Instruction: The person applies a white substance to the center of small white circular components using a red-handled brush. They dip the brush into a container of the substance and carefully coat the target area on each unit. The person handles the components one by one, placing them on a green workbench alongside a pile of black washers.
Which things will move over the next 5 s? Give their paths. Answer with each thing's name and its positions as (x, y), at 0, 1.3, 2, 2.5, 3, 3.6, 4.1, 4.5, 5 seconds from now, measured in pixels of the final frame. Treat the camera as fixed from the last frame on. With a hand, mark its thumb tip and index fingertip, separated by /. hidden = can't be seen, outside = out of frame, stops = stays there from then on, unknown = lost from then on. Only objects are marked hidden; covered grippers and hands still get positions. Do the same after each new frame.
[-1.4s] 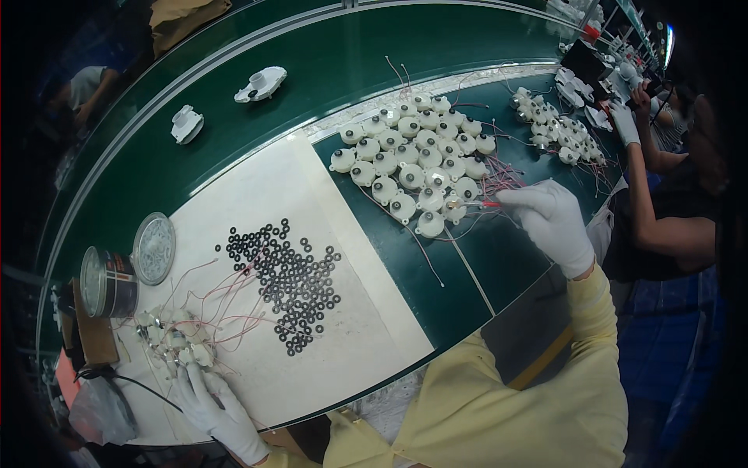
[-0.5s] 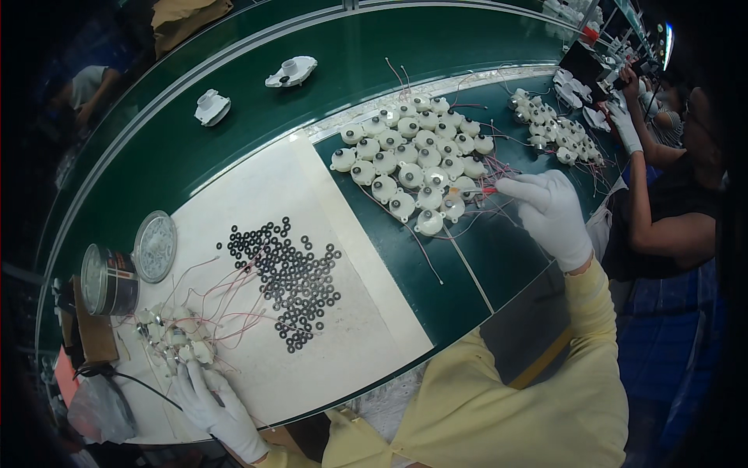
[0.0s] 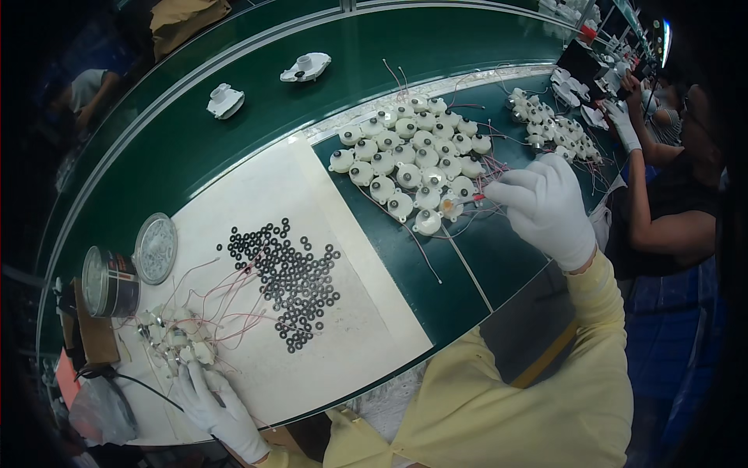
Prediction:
small red-handled brush: (476, 198) (493, 192) (499, 189) (501, 193) (497, 196) (496, 197) (499, 197) (505, 187) (477, 159)
right hand: (512, 197)/(497, 190) (530, 201)/(512, 190) (534, 199)/(519, 188) (534, 202)/(519, 192) (528, 204)/(516, 196) (529, 209)/(513, 196) (531, 207)/(515, 196) (538, 201)/(524, 188) (516, 173)/(494, 159)

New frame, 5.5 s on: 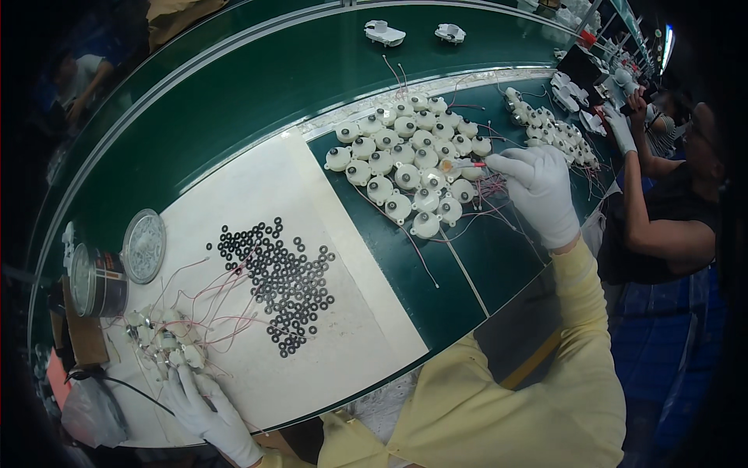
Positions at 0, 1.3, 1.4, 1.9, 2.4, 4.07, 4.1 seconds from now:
small red-handled brush: (477, 165) (321, 144) (213, 180) (149, 224) (150, 222) (351, 57) (383, 64)
left hand: (202, 382)/(181, 367) (222, 384)/(187, 367) (225, 382)/(189, 364) (230, 381)/(194, 366) (230, 382)/(196, 366) (216, 389)/(190, 370) (214, 391)/(188, 372)
right hand: (515, 172)/(495, 162) (388, 131)/(315, 136) (265, 146)/(207, 170) (150, 210)/(151, 212) (146, 210)/(152, 207) (362, 22)/(342, 32) (403, 31)/(383, 39)

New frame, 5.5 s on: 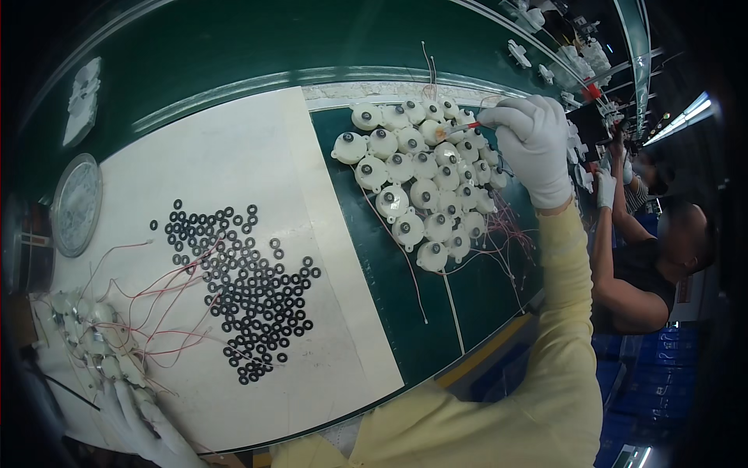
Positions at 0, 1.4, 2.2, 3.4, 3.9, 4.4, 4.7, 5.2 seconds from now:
small red-handled brush: (471, 125) (474, 131) (465, 103) (472, 108) (480, 102) (476, 106) (485, 107) (489, 108)
right hand: (503, 122)/(489, 120) (510, 136)/(493, 126) (498, 104)/(482, 100) (504, 109)/(489, 104) (510, 104)/(494, 99) (504, 108)/(490, 104) (511, 111)/(497, 104) (515, 114)/(501, 108)

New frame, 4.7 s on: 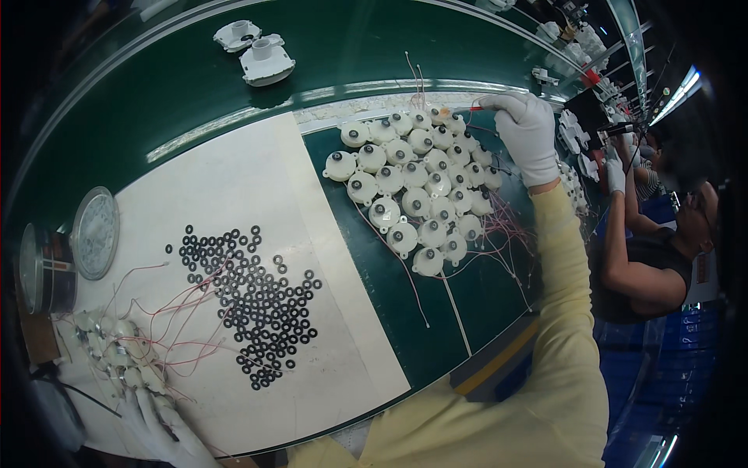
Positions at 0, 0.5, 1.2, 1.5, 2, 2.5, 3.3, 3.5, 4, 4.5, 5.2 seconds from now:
small red-handled brush: (473, 109) (477, 110) (475, 128) (474, 126) (494, 116) (481, 120) (499, 126) (495, 132) (498, 140) (498, 137) (486, 151)
right hand: (500, 109)/(485, 105) (504, 111)/(490, 108) (505, 130)/(490, 125) (505, 127)/(489, 123) (520, 121)/(505, 113) (508, 122)/(494, 117) (525, 132)/(511, 123) (525, 137)/(509, 128) (527, 144)/(513, 136) (527, 142)/(512, 134) (516, 157)/(501, 149)

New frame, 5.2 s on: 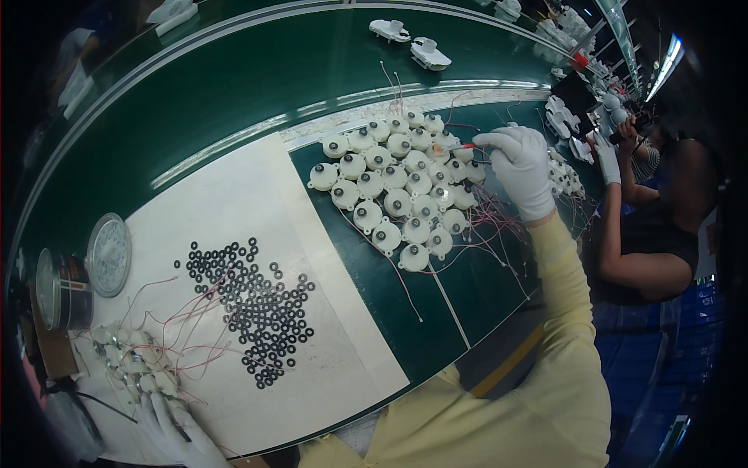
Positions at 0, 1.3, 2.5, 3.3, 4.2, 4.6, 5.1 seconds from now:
small red-handled brush: (467, 146) (477, 143) (468, 154) (476, 173) (475, 172) (477, 168) (494, 162)
right hand: (498, 148)/(482, 142) (506, 145)/(491, 138) (502, 155)/(485, 148) (508, 175)/(484, 170) (506, 172)/(483, 167) (508, 170)/(484, 163) (521, 173)/(501, 160)

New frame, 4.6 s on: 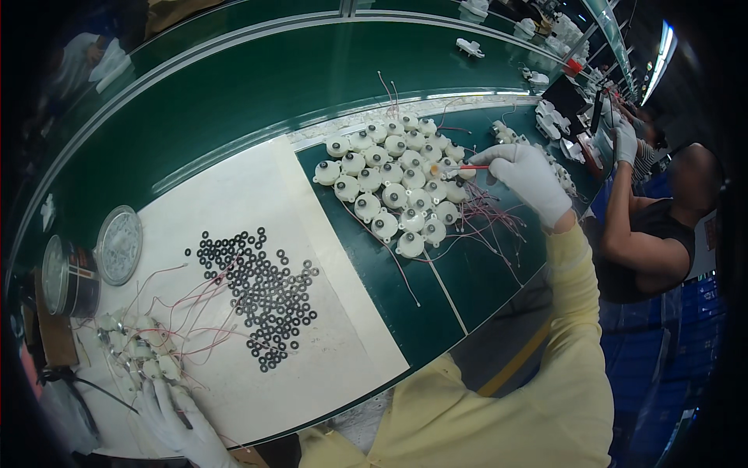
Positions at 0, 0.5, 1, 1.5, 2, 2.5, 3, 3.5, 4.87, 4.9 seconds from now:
small red-handled brush: (469, 166) (485, 161) (479, 163) (480, 160) (481, 162) (483, 161) (490, 166) (486, 182) (495, 160) (495, 159)
right hand: (497, 167)/(475, 162) (510, 170)/(491, 159) (501, 175)/(485, 161) (505, 172)/(489, 157) (509, 174)/(492, 159) (511, 172)/(493, 156) (518, 174)/(500, 161) (517, 190)/(496, 176) (522, 174)/(507, 159) (521, 172)/(506, 158)

